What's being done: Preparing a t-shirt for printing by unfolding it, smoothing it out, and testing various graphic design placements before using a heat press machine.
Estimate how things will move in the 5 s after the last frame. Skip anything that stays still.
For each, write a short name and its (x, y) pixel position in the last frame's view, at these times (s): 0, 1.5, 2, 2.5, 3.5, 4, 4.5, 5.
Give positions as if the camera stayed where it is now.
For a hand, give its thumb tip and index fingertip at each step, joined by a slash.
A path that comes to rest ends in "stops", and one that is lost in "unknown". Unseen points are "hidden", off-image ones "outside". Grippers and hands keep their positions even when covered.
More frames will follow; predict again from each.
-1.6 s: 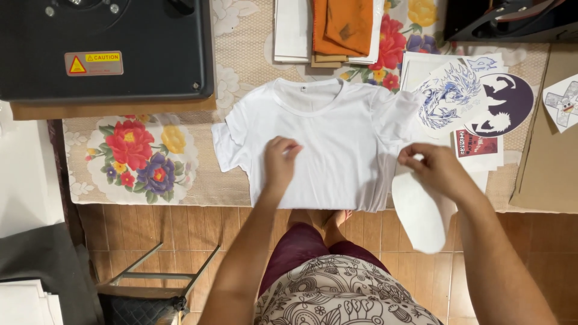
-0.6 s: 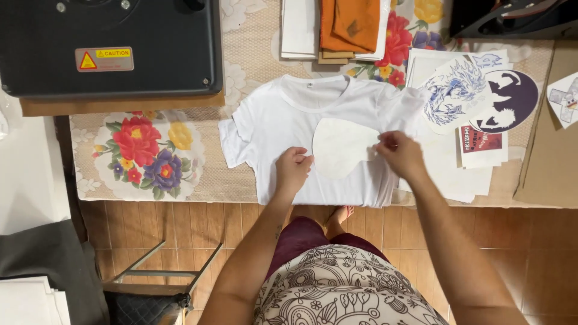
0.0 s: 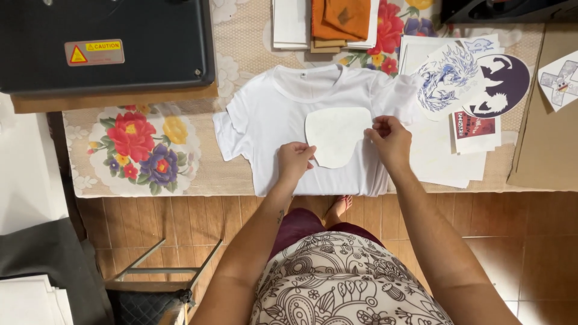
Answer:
irregular white paper cutout: (337, 135) (337, 124) stops
left hand: (314, 148)/(309, 148) (267, 91)/(252, 77) (249, 68)/(243, 70) (275, 94)/(278, 82) (333, 153)/(310, 113) (331, 156)/(307, 116) stops
right hand: (369, 131)/(376, 121) (369, 83)/(375, 70) (387, 62)/(385, 54) (382, 87)/(402, 61) (351, 136)/(371, 118) (369, 114)/(384, 101) (376, 112)/(390, 101) (322, 137)/(322, 116)

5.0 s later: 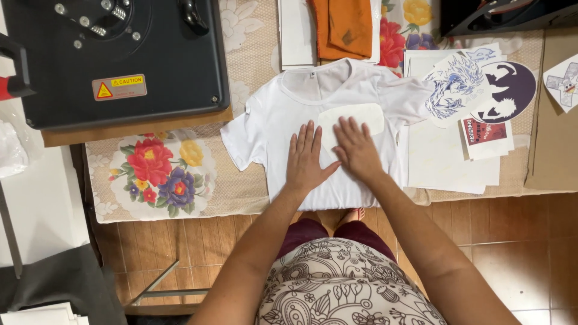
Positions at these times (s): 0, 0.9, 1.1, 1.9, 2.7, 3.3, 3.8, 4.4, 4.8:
irregular white paper cutout: (350, 125) (350, 125) (350, 125) (350, 125) (350, 125) (348, 131) (353, 135) stops
paper print with blue anime drawing: (454, 87) (454, 87) (454, 87) (454, 87) (454, 87) (454, 87) (454, 87) (454, 87) (475, 80)
left hand: (340, 164)/(320, 128) (304, 178)/(286, 150) (284, 189)/(275, 177) (282, 215)/(280, 213) (339, 165)/(316, 140) (341, 165)/(322, 141) (342, 168)/(325, 144) stops
right hand: (334, 146)/(333, 126) (365, 141)/(369, 116) (365, 141)/(369, 116) (393, 165)/(405, 150) (363, 157)/(363, 156) (364, 148)/(363, 152) (368, 148)/(368, 152) (443, 121)/(450, 124) (471, 109)/(471, 115)

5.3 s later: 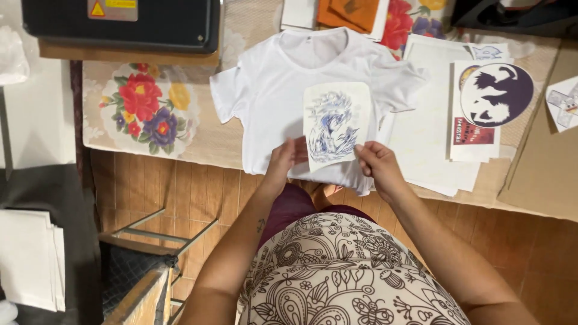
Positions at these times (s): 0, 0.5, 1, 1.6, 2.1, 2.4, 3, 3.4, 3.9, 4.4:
irregular white paper cutout: (334, 109) (334, 109) (334, 109) (334, 109) (331, 111) (334, 110) (350, 102) (483, 77) (477, 89) (477, 89)
paper print with blue anime drawing: (335, 125) (285, 144) (275, 147) (282, 142) (281, 145) (284, 144) (286, 143) (266, 124) (308, 117) (311, 121)
left hand: (291, 134)/(304, 135) (262, 153)/(267, 153) (254, 158)/(256, 154) (261, 152)/(262, 148) (259, 154)/(260, 150) (262, 154)/(263, 150) (265, 151)/(266, 147) (254, 145)/(258, 145) (281, 137)/(271, 128) (287, 131)/(284, 133)
right hand: (362, 145)/(365, 149) (316, 157)/(314, 157) (335, 140)/(332, 139) (326, 141)/(324, 144) (343, 107)/(359, 75) (344, 109)/(360, 88) (373, 96)/(377, 81) (427, 94)/(467, 77) (329, 117)/(328, 120) (331, 123)/(338, 128)

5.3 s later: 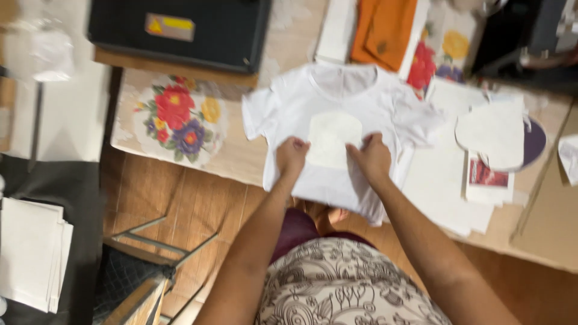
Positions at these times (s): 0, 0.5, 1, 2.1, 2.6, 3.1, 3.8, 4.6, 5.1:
black heat press top plate with lever: (179, 25) (179, 25) (179, 25) (179, 25) (179, 25) (179, 25) outside outside outside
left hand: (307, 143)/(302, 144) (279, 159)/(277, 151) (202, 140)/(209, 137) outside outside outside outside outside outside
right hand: (348, 144)/(367, 140) (345, 143)/(363, 140) (327, 132)/(342, 136) outside outside outside outside outside unknown

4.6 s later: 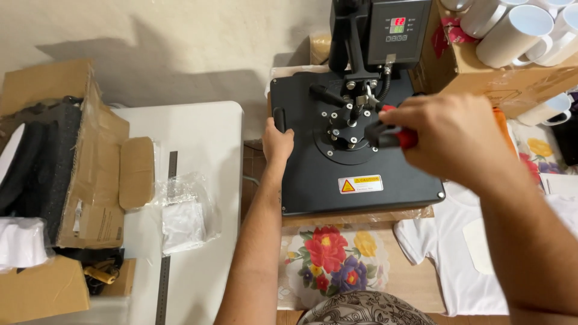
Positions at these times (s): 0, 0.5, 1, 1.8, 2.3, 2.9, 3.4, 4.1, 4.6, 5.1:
black heat press top plate with lever: (354, 140) (356, 142) (358, 142) (341, 145) (285, 111) (262, 79) (264, 117) stops
brown Teflon sheet: (357, 218) (357, 218) (357, 218) (357, 218) (357, 218) (357, 218) (357, 218) (360, 164) (391, 200) (395, 310)
left hand: (288, 130)/(281, 126) (289, 127)/(282, 126) (289, 128)/(279, 122) (267, 115)/(261, 94) (181, 183)/(169, 176) (159, 260)/(163, 254) (227, 195)/(229, 195) (269, 154)/(267, 154) (266, 213)/(267, 214) (282, 282)/(273, 267)

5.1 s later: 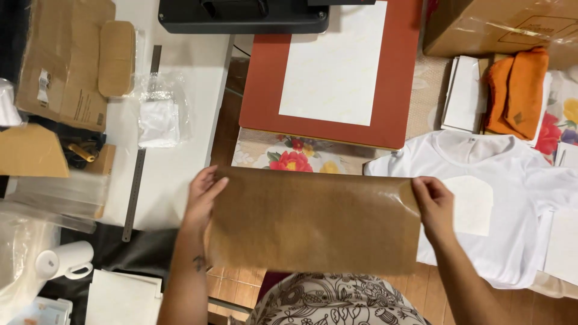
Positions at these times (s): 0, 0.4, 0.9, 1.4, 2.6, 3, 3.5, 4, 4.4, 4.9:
brown Teflon sheet: (314, 221) (312, 192) (306, 185) stops
white paper sheet: (331, 68) (331, 68) (312, 66) (283, 64) (130, 323) (107, 308) (107, 308) hidden hidden hidden
left hand: (224, 179)/(221, 166) (249, 151)/(238, 140) (225, 91)/(232, 95) (233, 77)/(236, 80) outside outside (221, 230)/(213, 214) (537, 279)/(551, 271) outside outside/(555, 229)
right hand: (419, 180)/(418, 184) (405, 120)/(406, 120) (388, 55)/(374, 76) (334, 70)/(326, 82) (167, 280)/(161, 272) (149, 286)/(154, 266) (308, 240)/(312, 227) outside outside outside

